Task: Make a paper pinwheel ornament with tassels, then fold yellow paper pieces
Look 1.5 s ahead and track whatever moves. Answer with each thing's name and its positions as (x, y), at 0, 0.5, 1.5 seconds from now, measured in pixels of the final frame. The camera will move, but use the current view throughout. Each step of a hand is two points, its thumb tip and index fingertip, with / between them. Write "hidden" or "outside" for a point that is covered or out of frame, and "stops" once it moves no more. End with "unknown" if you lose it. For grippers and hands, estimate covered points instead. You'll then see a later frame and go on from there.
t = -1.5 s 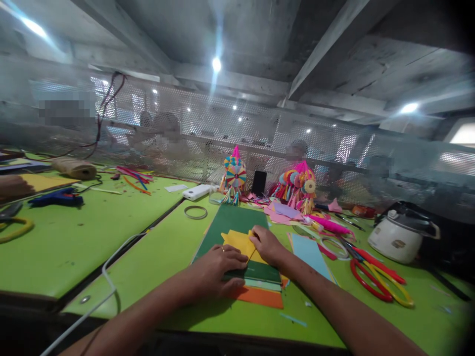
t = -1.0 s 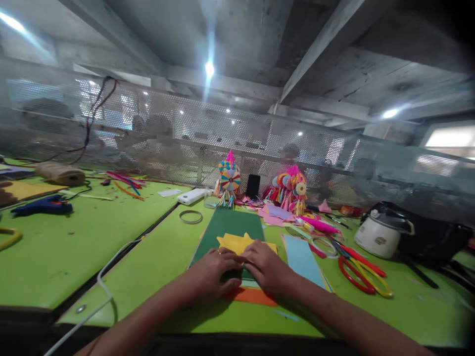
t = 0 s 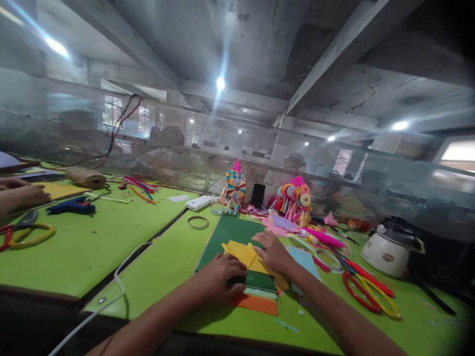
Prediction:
folded yellow paper piece: (243, 256) (253, 260) (264, 280)
rectangular yellow paper sheet: (260, 266) (264, 268) (270, 290)
right hand: (255, 249)/(251, 243) (260, 255)/(252, 253) (261, 267)/(263, 261)

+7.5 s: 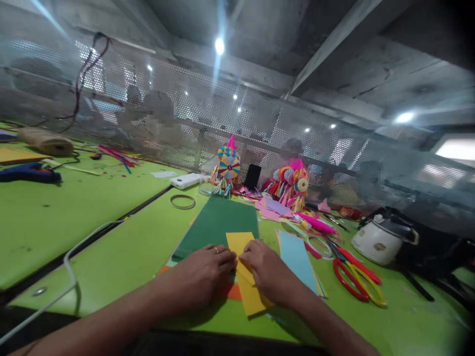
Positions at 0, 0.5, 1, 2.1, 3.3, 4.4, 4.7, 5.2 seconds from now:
folded yellow paper piece: (247, 271) (240, 274) (233, 263) (246, 268) (247, 268) (237, 257) (233, 228) (235, 217)
rectangular yellow paper sheet: (250, 281) (250, 281) (250, 281) (250, 281) (247, 272) (252, 277) stops
right hand: (250, 263)/(241, 266) (247, 278)/(235, 262) (245, 278)/(232, 260) (255, 277)/(247, 262) (260, 269)/(266, 275) (250, 253)/(259, 259) (248, 225)/(247, 223) (245, 213)/(243, 223)

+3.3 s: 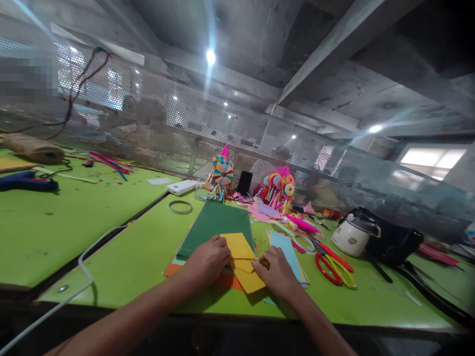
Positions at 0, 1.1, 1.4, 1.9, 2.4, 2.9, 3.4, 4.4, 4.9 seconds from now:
folded yellow paper piece: (243, 263) (236, 252) (232, 227) (232, 219) (236, 221) (237, 221) (242, 222) (246, 237) (245, 237)
right hand: (254, 263)/(259, 268) (247, 247)/(254, 252) (244, 223)/(243, 223) (241, 215)/(239, 224) (244, 219)/(243, 228) (244, 221)/(240, 221) (244, 220)/(244, 225) (244, 229)/(244, 234) (244, 229)/(244, 232)

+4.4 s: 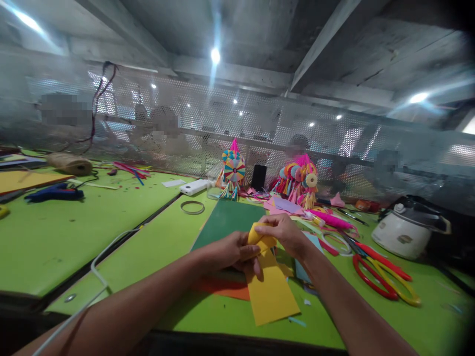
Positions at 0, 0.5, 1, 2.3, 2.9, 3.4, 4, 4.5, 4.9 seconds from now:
folded yellow paper piece: (260, 238) (259, 238) (260, 242) (260, 246) (253, 216) (253, 221) (252, 231) (255, 230) (257, 224)
left hand: (266, 249)/(261, 259) (261, 242)/(259, 260) (267, 245)/(260, 275) (262, 241)/(255, 249) (248, 216)/(247, 227) (257, 228)/(257, 231) (257, 234)/(257, 234) (255, 230)/(256, 231) (253, 239)/(259, 220)
right hand: (256, 229)/(258, 234) (257, 229)/(257, 233) (258, 232)/(255, 227) (256, 228)/(258, 235) (276, 201)/(257, 212) (257, 216)/(262, 230) (251, 226)/(250, 231) (255, 219)/(261, 234) (254, 216)/(261, 233)

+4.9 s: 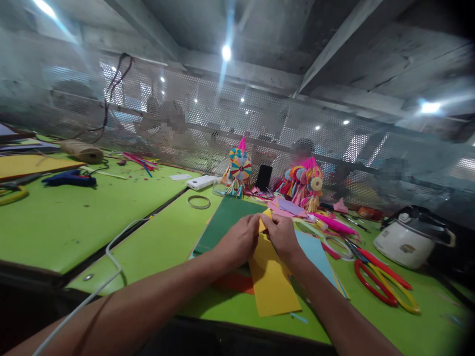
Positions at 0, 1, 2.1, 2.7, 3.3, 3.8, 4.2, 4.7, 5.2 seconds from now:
folded yellow paper piece: (264, 222) (254, 218) (247, 227) (249, 228) (250, 225) (254, 231) (256, 234) (253, 231) (249, 228)
left hand: (259, 236)/(266, 219) (260, 214)/(264, 217) (252, 217)/(259, 219) (258, 219)/(260, 224) (256, 223)/(258, 222) (260, 229)/(260, 228) (264, 235)/(258, 237) (261, 229)/(256, 231) (257, 227)/(253, 229)
right hand: (262, 214)/(267, 230) (261, 217)/(252, 213) (247, 244)/(247, 208) (250, 250)/(249, 209) (258, 243)/(249, 209) (262, 216)/(257, 220) (255, 222)/(260, 230) (260, 217)/(261, 235) (253, 225)/(264, 239)

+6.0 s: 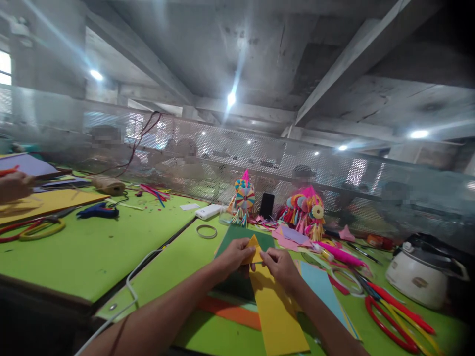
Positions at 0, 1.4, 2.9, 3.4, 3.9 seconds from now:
folded yellow paper piece: (255, 250) (255, 253) (271, 272) (263, 261) (258, 260)
left hand: (261, 249)/(258, 255) (262, 251)/(262, 256) (263, 261)/(263, 258) (265, 256)/(263, 262) (263, 253)/(264, 260)
right hand: (261, 252)/(266, 267) (260, 262)/(256, 245) (273, 244)/(270, 243) (267, 249)/(263, 244) (267, 252)/(259, 248)

